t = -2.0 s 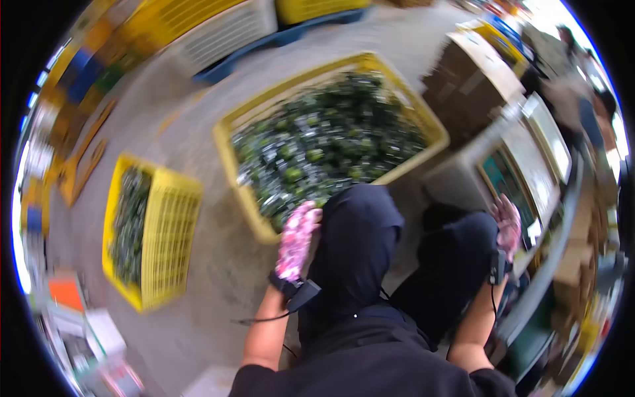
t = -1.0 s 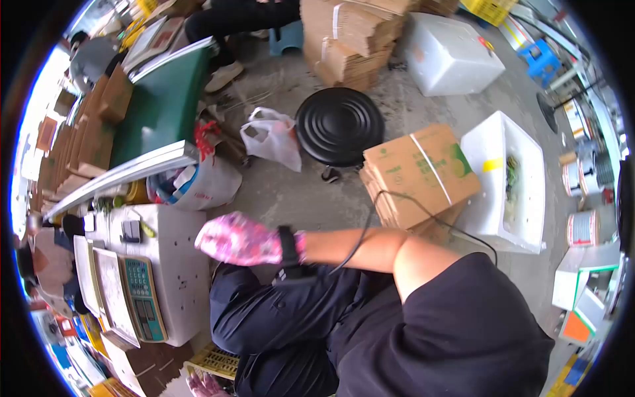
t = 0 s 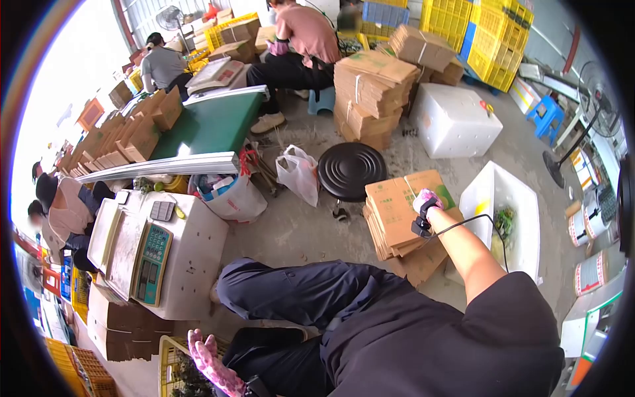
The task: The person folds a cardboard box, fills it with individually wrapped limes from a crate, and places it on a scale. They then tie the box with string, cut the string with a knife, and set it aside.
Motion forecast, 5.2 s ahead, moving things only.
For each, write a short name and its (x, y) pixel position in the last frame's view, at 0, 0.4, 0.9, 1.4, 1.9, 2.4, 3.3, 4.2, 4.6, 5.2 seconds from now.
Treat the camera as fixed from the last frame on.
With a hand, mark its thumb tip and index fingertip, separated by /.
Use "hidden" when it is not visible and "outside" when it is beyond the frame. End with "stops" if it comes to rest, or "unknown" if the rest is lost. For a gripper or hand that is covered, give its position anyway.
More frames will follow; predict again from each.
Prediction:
bundle of flat cardboard boxes: (407, 206) (408, 207) (271, 144) (209, 270) (231, 283) (237, 293) stops
bundle of flat cardboard boxes: (421, 263) (421, 263) (421, 263) (421, 263) (421, 263) (421, 263) (421, 263) (421, 263) (421, 263) (404, 227)
knife with yellow-green handle: (179, 210) (179, 210) (179, 210) (179, 210) (179, 210) (191, 196) (240, 277) (238, 139) (417, 224) (417, 229)
white plastic string: (411, 189) (410, 187) (283, 128) (188, 252) (214, 287) (228, 285) (224, 284) (202, 290) (155, 289) (235, 291)
left hand: (196, 344)/(191, 332) (193, 350)/(186, 337) (187, 352)/(181, 331) (220, 258)/(215, 250) (229, 280)/(232, 280) (245, 285)/(247, 283) (241, 284)/(240, 283) (160, 305)/(163, 315) (106, 279)/(100, 277) (180, 283)/(176, 279)
right hand: (417, 200)/(418, 200) (415, 192)/(415, 198) (290, 106)/(284, 116) (222, 246)/(220, 249) (176, 212)/(182, 204) (189, 201)/(195, 196) (242, 274)/(250, 271) (242, 158)/(242, 163) (414, 224)/(415, 227) (421, 227)/(419, 224)

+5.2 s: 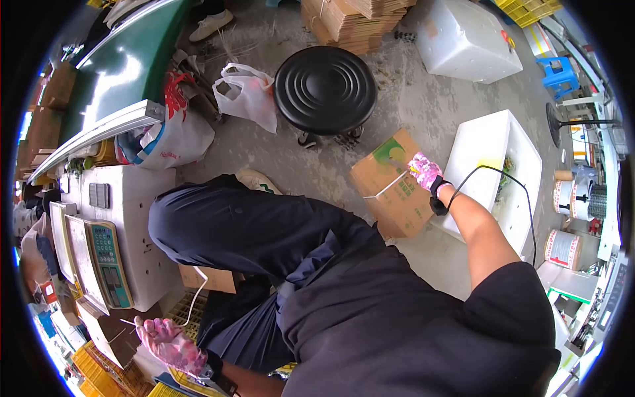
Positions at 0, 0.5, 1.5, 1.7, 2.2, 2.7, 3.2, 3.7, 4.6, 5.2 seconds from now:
bundle of flat cardboard boxes: (394, 185) (395, 184) (404, 195) (409, 199) (366, 140) (75, 287) (177, 269) (172, 266) stops
knife with yellow-green handle: (407, 172) (404, 173) (408, 186) (419, 196) (398, 78) hidden (142, 251) (143, 257) (155, 270) (86, 216)
white plastic string: (193, 298) (200, 298) (198, 305) (198, 304) (187, 338) outside (206, 365) (244, 292) (236, 301) (172, 265)
left hand: (140, 327)/(135, 314) (142, 322)/(136, 307) (151, 334)/(149, 321) (162, 334)/(159, 320) (165, 369)/(163, 363) outside (175, 368)/(170, 357) (175, 261)/(171, 256) (171, 265)/(174, 260) (173, 263)/(178, 259)
right hand: (412, 172)/(409, 167) (405, 174)/(402, 169) (414, 192)/(416, 185) (423, 203)/(424, 196) (400, 83)/(417, 82) unknown

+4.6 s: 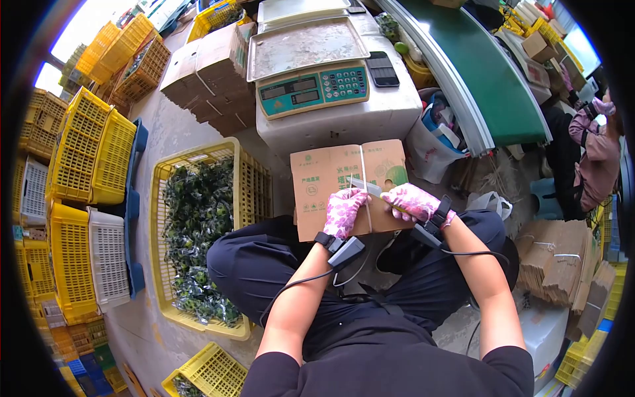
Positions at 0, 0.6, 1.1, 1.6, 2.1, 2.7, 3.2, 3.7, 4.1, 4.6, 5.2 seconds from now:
knife with yellow-green handle: (375, 190) (448, 115) (385, 91) (377, 86) (382, 98) stops
white plastic string: (347, 278) (359, 194) (365, 245) (365, 269) (367, 279) (273, 296) (355, 197) (297, 159) (285, 179) (344, 192) (297, 179)
left hand: (365, 196)/(367, 197) (365, 196)/(367, 201) (357, 218)/(357, 213) (353, 238)/(358, 249) (337, 291)/(345, 298) (81, 246)/(107, 238) (310, 202)/(361, 219) (322, 178)/(334, 166) (267, 145)/(280, 158) (350, 210)/(348, 227) (305, 169)/(320, 172)
right hand: (382, 197)/(389, 211) (446, 123)/(445, 131) (385, 98)/(389, 89) (377, 92)/(382, 83) (367, 237)/(342, 210) (391, 289)/(383, 288) (416, 136)/(407, 133) (348, 194)/(342, 184) (346, 224)/(344, 223) (373, 160)/(374, 155) (338, 211)/(328, 191)

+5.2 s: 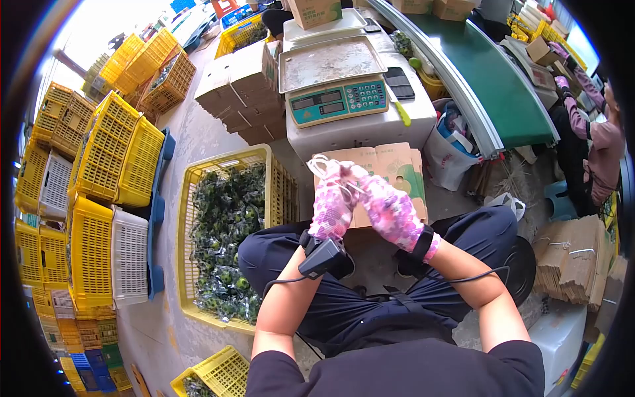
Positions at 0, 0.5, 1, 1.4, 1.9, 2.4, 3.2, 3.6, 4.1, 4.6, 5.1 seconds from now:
white plastic string: (329, 171) (328, 185) (354, 190) (360, 217) (370, 207) (342, 172) (351, 183) (395, 227) (400, 236) (364, 185) (371, 189)
left hand: (336, 164)/(348, 167) (317, 157)/(326, 169) (361, 189)/(371, 205) (389, 213)/(389, 221) (361, 187)/(385, 200) (346, 171)/(356, 175) (347, 207)/(353, 216) (379, 241)/(381, 234) (378, 245)/(381, 239) (355, 199)/(369, 197) (361, 204)/(376, 202)
right hand: (366, 196)/(358, 177) (381, 203)/(373, 202) (366, 172)/(360, 165) (357, 192)/(354, 195) (362, 162)/(364, 182) (350, 230)/(350, 229) (377, 204)/(374, 207) (378, 199)/(377, 203) (389, 222)/(387, 221) (388, 227)/(379, 203) (379, 222)/(377, 217)

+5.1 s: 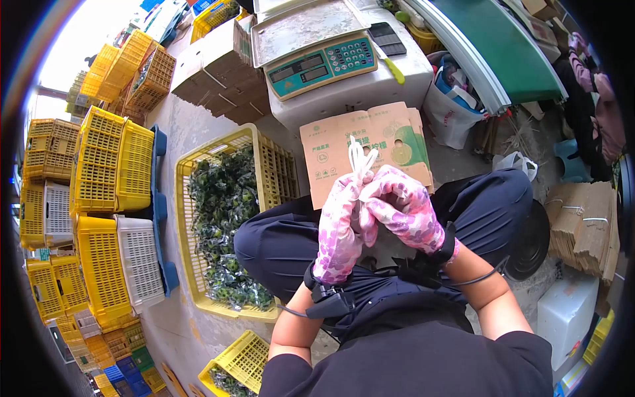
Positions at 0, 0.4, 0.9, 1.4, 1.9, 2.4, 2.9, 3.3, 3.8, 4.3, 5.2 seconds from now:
white plastic string: (359, 165) (356, 169) (352, 173) (353, 174) (357, 179) (372, 184) (408, 185) (470, 233) (563, 355) hidden hidden
left hand: (350, 184)/(368, 179) (345, 187)/(371, 179) (339, 186)/(366, 174) (341, 188)/(366, 173) (348, 193)/(379, 177) (363, 197)/(381, 197) (380, 206)/(391, 200) (448, 236)/(456, 232) (494, 260)/(486, 225) (400, 214)/(405, 183) (307, 132)/(290, 136)
right hand: (373, 204)/(370, 198) (371, 198)/(360, 192) (369, 195)/(354, 192) (373, 194)/(367, 186) (369, 198)/(369, 189) (382, 190)/(376, 167) (429, 214)/(424, 203) (478, 239)/(492, 231) (564, 353)/(565, 351) (511, 290)/(517, 285) (480, 226)/(477, 224)

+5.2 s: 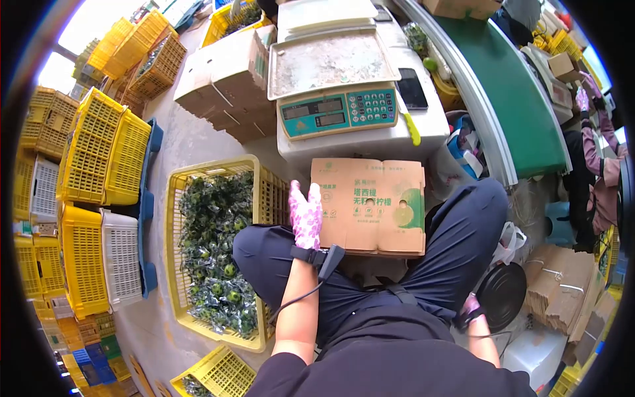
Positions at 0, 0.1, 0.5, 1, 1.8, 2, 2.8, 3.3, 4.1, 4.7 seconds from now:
printed cardboard box: (368, 204) (368, 204) (368, 204) (368, 204) (349, 203) (349, 205) (305, 214) (304, 206) (309, 211) (350, 198)
left hand: (315, 187)/(296, 184) (324, 189)/(301, 187) (321, 207)/(299, 205) (307, 214)/(289, 215) (307, 216)/(290, 219) (297, 222)/(301, 220) (325, 234)/(284, 210) (320, 219)/(280, 202) (364, 262)/(353, 247) (326, 253)/(315, 252)
right hand: (461, 283)/(458, 280) (490, 250)/(486, 245) (476, 247)/(465, 236) (447, 249)/(449, 225) (406, 213)/(411, 201) (411, 217)/(414, 198) (332, 251)/(312, 211) (339, 240)/(315, 202) (348, 194)/(334, 179) (348, 155)/(337, 142)

